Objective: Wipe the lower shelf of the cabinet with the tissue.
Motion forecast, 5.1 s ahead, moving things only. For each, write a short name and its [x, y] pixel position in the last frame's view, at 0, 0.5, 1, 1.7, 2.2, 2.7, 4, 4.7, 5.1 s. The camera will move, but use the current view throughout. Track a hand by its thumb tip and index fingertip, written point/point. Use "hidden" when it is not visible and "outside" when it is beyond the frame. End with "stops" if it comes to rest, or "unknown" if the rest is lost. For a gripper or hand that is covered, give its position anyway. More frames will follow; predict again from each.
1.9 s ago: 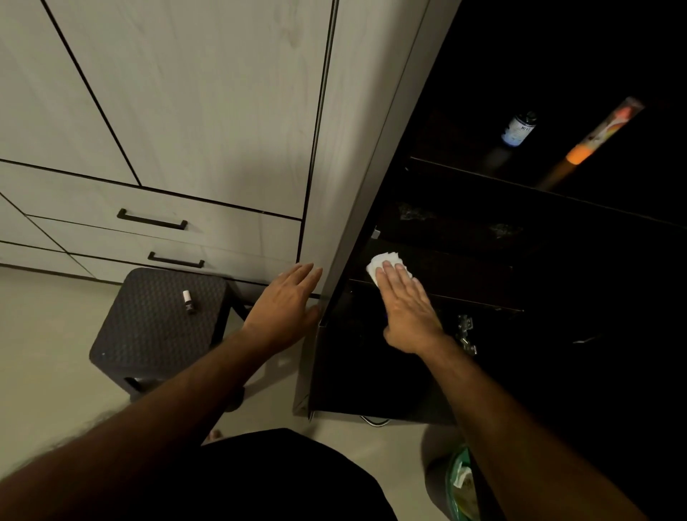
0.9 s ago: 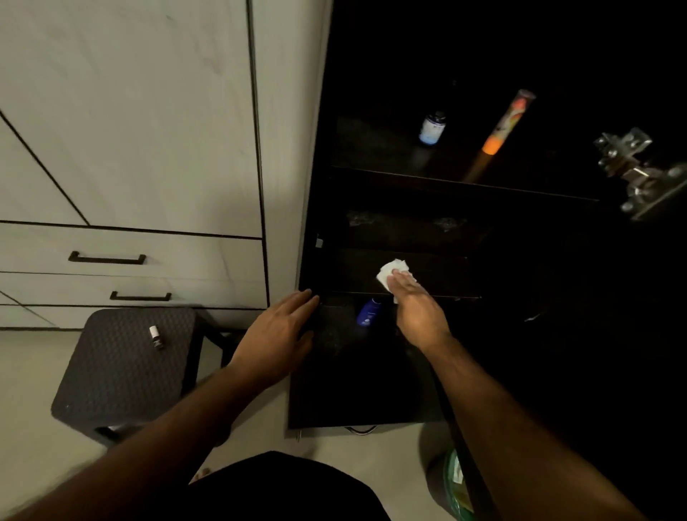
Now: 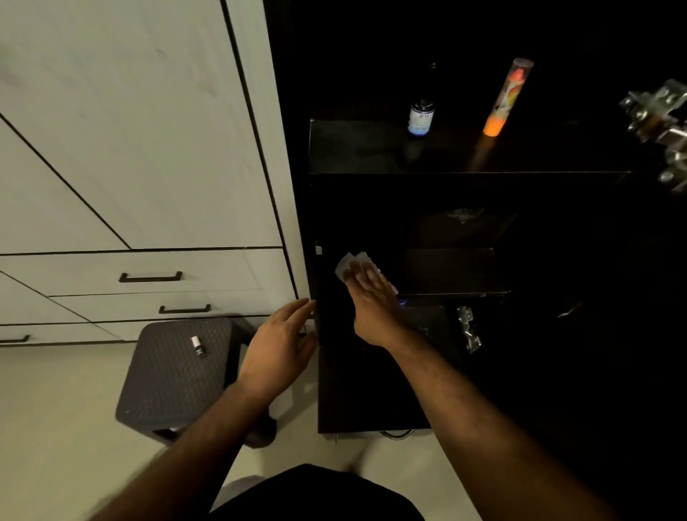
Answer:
white tissue: [355, 266] [351, 270] [357, 276] [332, 254] [331, 252] [330, 250] [330, 232] [322, 237] [323, 232]
left hand: [314, 336]/[315, 298] [294, 334]/[292, 292] [320, 326]/[310, 282] [301, 279]/[300, 219] [285, 277]/[306, 211] [292, 275]/[299, 212] [275, 130]/[303, 127] [259, 114]/[296, 124] [259, 106]/[310, 124]
right hand: [359, 307]/[349, 262] [359, 313]/[344, 268] [375, 305]/[355, 269] [310, 299]/[320, 249] [294, 320]/[325, 253] [286, 317]/[325, 252] [295, 296]/[324, 231] [357, 200]/[312, 202] [339, 199]/[304, 206]

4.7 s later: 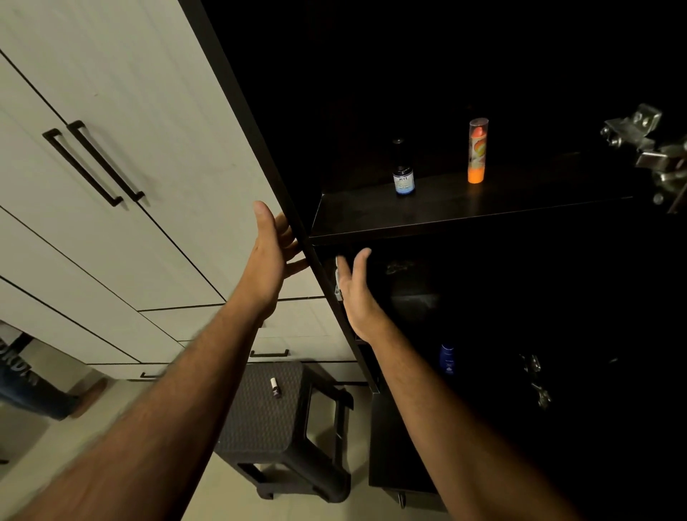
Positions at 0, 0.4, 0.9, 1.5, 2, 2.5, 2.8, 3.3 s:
white tissue: [338, 286] [337, 282] [319, 271] [333, 274] [341, 292] [354, 320] [421, 287] [498, 301]
left hand: [260, 205]/[301, 202] [254, 202]/[309, 201] [244, 200]/[310, 202] [229, 200]/[298, 198] [215, 205]/[286, 201] [229, 228]/[293, 224] [244, 254]/[302, 245] [290, 319]/[325, 295]
right hand: [358, 253]/[335, 257] [339, 254]/[328, 261] [322, 287]/[321, 254] [299, 317]/[333, 267] [345, 302]/[343, 283] [362, 329]/[357, 318] [417, 291]/[414, 284] [515, 325]/[496, 307]

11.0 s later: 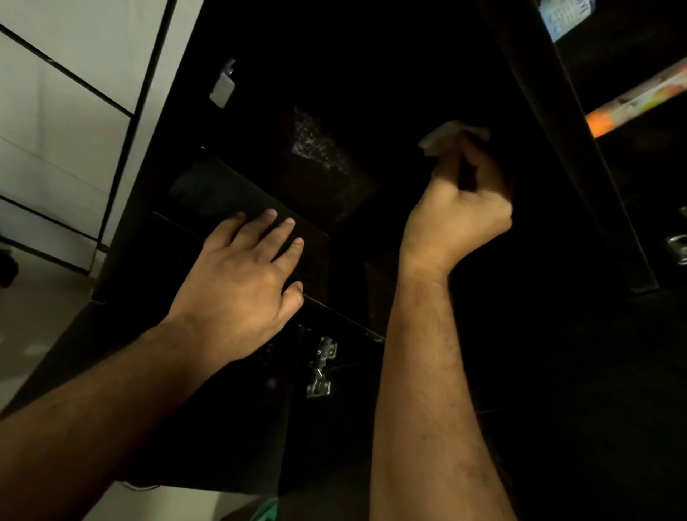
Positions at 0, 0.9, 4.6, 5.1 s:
left hand: [299, 282]/[286, 248] [220, 308]/[225, 245] [172, 305]/[185, 210] [165, 313]/[184, 214]
right hand: [453, 153]/[453, 138] [476, 105]/[474, 96] [297, 114]/[303, 98] [272, 74]/[278, 59]

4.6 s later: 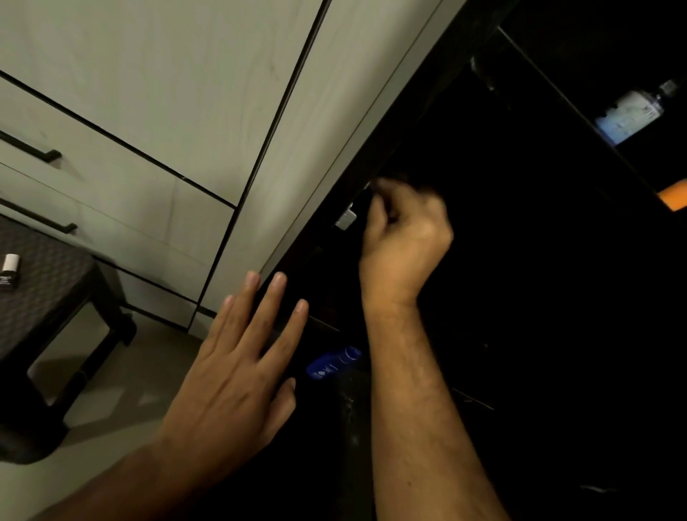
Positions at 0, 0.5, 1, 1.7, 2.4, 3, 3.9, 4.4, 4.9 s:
white tissue: hidden hidden hidden [513, 319] [519, 326] [524, 332] outside [555, 362] [537, 343]
left hand: [293, 377]/[300, 296] [288, 386]/[300, 301] [288, 395]/[308, 304] [386, 412]/[416, 329] [414, 364]/[438, 304] [407, 381]/[413, 328] [415, 378]/[407, 331] stops
right hand: [382, 206]/[387, 195] [363, 182]/[367, 170] [373, 179]/[375, 183] [497, 347]/[492, 339] [568, 321]/[565, 322] [496, 381]/[518, 334] [580, 382]/[682, 330] [491, 402]/[554, 363] [504, 398]/[532, 348]

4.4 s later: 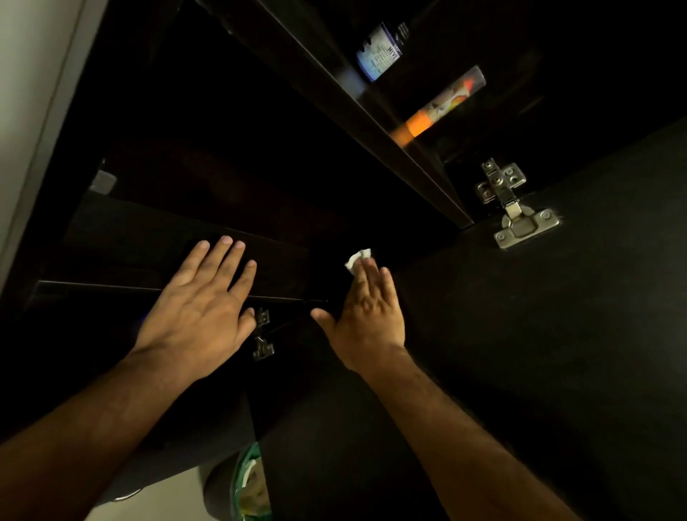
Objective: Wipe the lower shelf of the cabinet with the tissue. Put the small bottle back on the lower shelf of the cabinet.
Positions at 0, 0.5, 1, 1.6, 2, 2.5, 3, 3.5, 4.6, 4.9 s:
white tissue: [357, 259] [347, 244] [360, 245] [335, 239] [322, 305] [314, 307] [277, 301] [144, 293] outside outside
left hand: [250, 308]/[238, 266] [249, 309]/[237, 267] [249, 308]/[236, 266] [253, 303]/[253, 251] [251, 307]/[253, 270] [220, 386]/[221, 372] [127, 407]/[136, 390] outside outside outside
right hand: [318, 303]/[357, 259] [328, 294]/[344, 249] [334, 290]/[356, 244] [322, 276]/[329, 246] [327, 298]/[320, 305] [320, 312]/[328, 302] [278, 302]/[285, 294] [145, 294]/[154, 281] outside outside

